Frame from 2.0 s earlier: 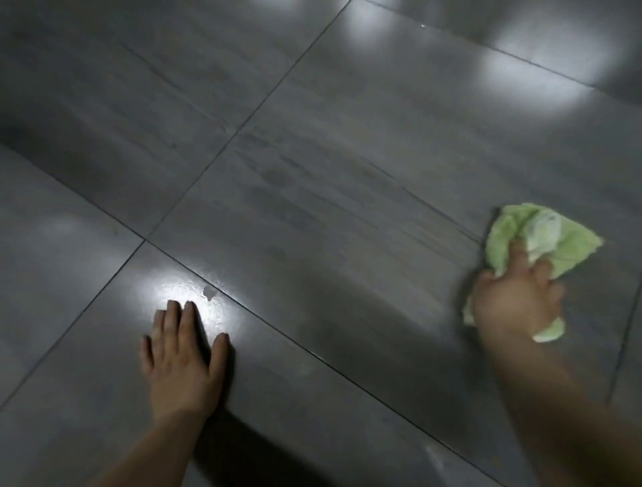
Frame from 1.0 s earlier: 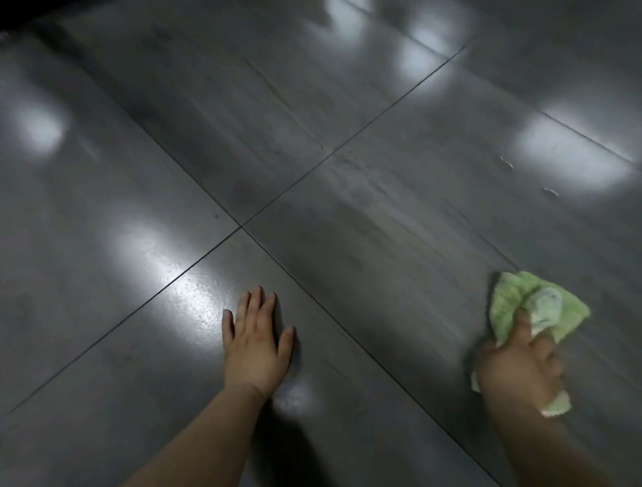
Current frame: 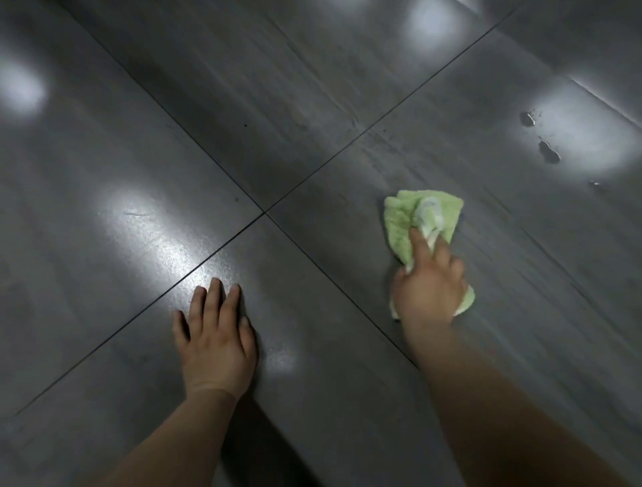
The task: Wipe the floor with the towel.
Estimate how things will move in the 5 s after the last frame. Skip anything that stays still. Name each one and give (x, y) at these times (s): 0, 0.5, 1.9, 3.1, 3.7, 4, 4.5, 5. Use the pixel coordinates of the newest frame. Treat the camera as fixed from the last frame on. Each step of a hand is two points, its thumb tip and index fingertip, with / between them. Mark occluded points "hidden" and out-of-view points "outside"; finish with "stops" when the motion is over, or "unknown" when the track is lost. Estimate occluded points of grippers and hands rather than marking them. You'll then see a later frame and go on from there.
light green towel: (425, 239) (471, 334) (509, 356) outside outside outside outside outside
left hand: (243, 316)/(232, 290) (245, 313)/(235, 272) (279, 465)/(251, 362) outside/(524, 442) outside outside outside (553, 481)/(556, 399)
right hand: (399, 262)/(412, 229) (450, 361)/(453, 315) (465, 421)/(468, 365) outside outside outside outside outside

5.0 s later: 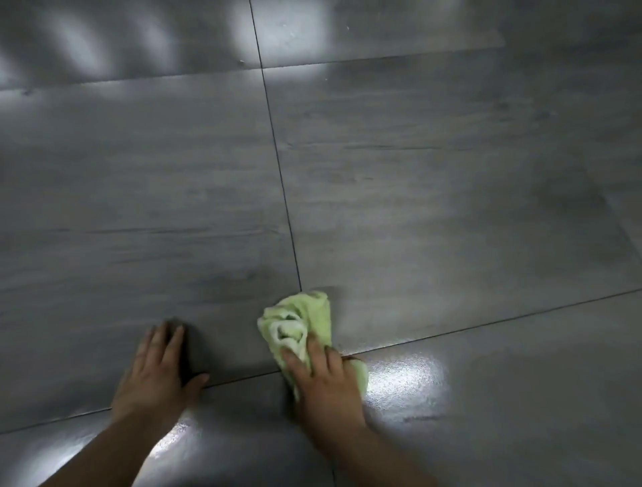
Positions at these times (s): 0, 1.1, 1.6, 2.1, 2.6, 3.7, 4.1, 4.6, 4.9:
light green towel: (304, 337) hidden (397, 55) (383, 47) (264, 92) (289, 91) (277, 74) (180, 87) (88, 156)
left hand: (211, 369)/(178, 319) (101, 184)/(99, 137) (150, 79)/(149, 57) (213, 90)/(190, 66) (219, 107)/(177, 69) (207, 110)/(182, 86) (113, 145)/(102, 181) (38, 201)/outside (27, 215)/(4, 231)

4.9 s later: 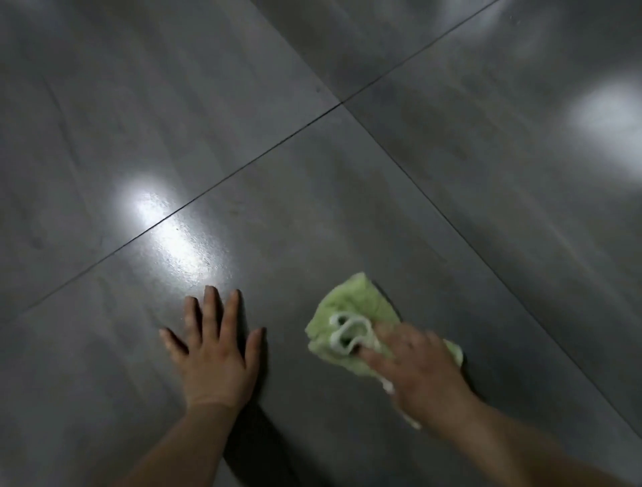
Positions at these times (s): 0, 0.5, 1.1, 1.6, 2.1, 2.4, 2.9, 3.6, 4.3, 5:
light green towel: (363, 335) (309, 220) (274, 186) (324, 310) (374, 408) (506, 391) outside outside outside outside
left hand: (257, 325)/(234, 293) (245, 317)/(228, 291) (251, 325)/(233, 291) (252, 329)/(235, 291) (257, 319)/(234, 281) (253, 316)/(232, 278) (383, 373)/(390, 336) (616, 424)/(613, 390) outside outside
right hand: (382, 370)/(357, 334) (324, 250)/(311, 234) (286, 202)/(264, 172) (351, 349)/(329, 318) (397, 447)/(369, 422) (508, 454)/(493, 391) outside/(590, 477) outside outside outside

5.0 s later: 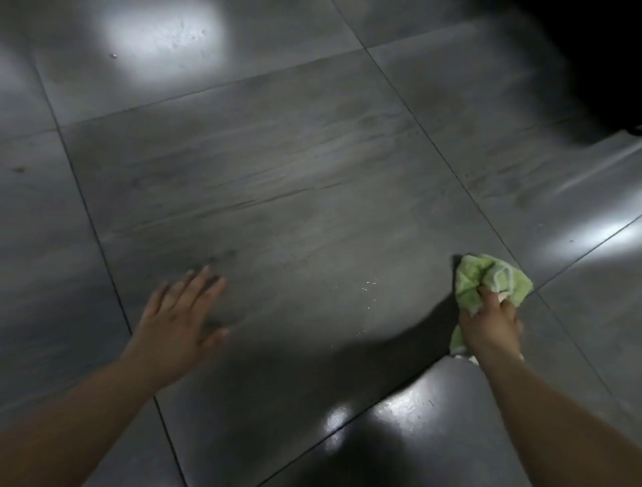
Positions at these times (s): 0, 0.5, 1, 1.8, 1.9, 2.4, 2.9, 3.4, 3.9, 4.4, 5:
light green towel: (488, 296) (372, 339) (349, 312) (367, 233) (259, 232) (320, 213) (427, 300) (397, 294) (289, 308) (217, 244) (270, 279)
left hand: (240, 311)/(217, 278) (165, 347)/(149, 335) (157, 346)/(145, 332) (160, 345)/(145, 331) (158, 345)/(144, 331) (161, 346)/(149, 330) (166, 350)/(146, 332) (160, 353)/(146, 333) (155, 356)/(143, 325) (124, 302)/(103, 296) (123, 302)/(109, 295)
right hand: (464, 306)/(482, 282) (376, 377)/(376, 337) (356, 345)/(356, 309) (336, 246)/(343, 227) (243, 265)/(245, 249) (302, 233)/(306, 207) (391, 320)/(406, 295) (394, 328)/(400, 292) (311, 347)/(300, 311) (219, 280)/(211, 249) (249, 331)/(256, 292)

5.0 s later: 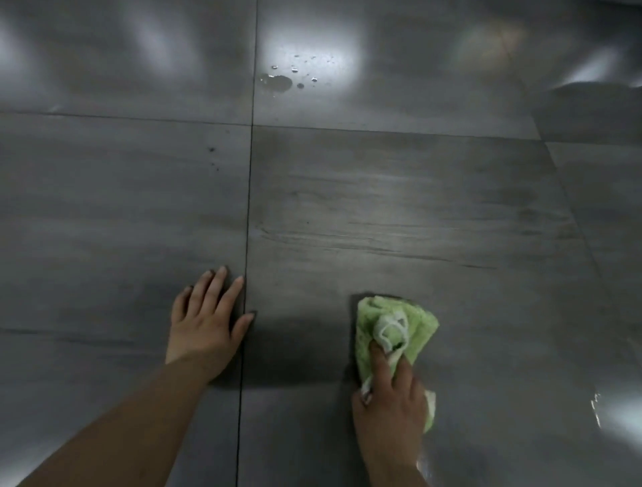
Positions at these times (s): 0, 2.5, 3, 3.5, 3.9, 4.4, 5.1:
light green towel: (392, 344) (78, 357) outside outside outside outside outside
left hand: (255, 305)/(236, 288) outside outside outside outside outside outside
right hand: (356, 391)/(370, 350) (53, 397)/(70, 358) outside outside outside outside outside

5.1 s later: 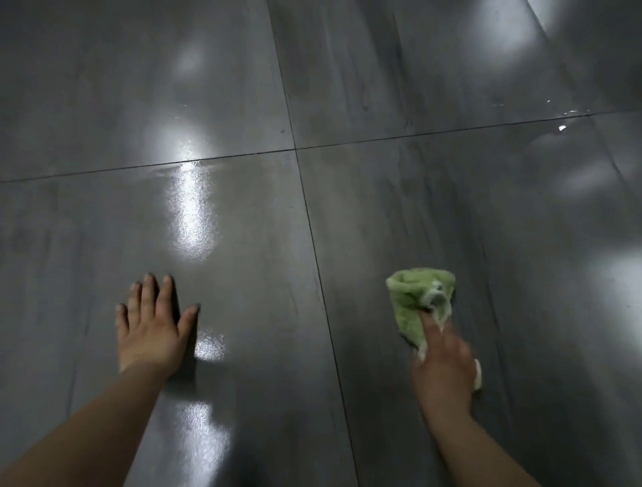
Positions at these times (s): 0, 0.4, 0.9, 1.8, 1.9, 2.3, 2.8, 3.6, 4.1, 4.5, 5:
light green towel: (425, 309) (356, 346) outside outside outside outside outside outside outside outside (603, 257)
left hand: (191, 301)/(163, 271) (230, 307)/(217, 274) (394, 290)/(399, 273) outside outside outside/(624, 286) outside/(634, 278) outside/(615, 262) outside/(616, 260) outside/(630, 257) (525, 230)/(493, 202)
right hand: (412, 348)/(416, 306) (377, 403)/(352, 355) outside outside outside outside outside outside outside outside (587, 280)/(577, 256)

